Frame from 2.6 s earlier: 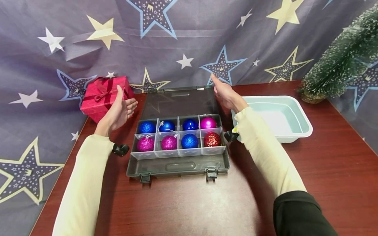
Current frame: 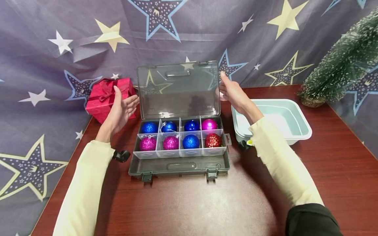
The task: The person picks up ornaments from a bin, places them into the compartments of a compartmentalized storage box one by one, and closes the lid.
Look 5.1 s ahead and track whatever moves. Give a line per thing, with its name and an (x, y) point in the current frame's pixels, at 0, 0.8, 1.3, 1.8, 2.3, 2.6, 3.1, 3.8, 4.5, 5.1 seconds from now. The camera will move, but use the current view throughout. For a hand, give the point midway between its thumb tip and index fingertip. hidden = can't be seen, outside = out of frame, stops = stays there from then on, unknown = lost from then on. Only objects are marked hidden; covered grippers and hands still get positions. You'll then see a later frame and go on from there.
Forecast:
translucent gray storage box lid: (180, 90) (178, 93) (177, 107) (178, 126) (179, 134) (179, 138) (180, 141) stops
left hand: (124, 92) (114, 101) (112, 113) unknown
right hand: (216, 78) (223, 88) (227, 107) (225, 126) (225, 139) (224, 146) (223, 154) (222, 157) (221, 158) (217, 161)

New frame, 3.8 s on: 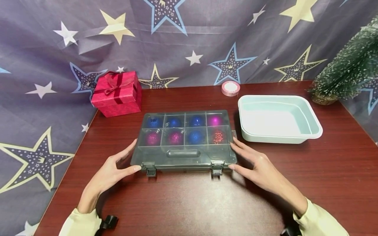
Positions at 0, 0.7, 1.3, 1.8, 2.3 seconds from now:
left hand: (136, 152) (137, 154) (140, 159) (140, 156) (141, 156)

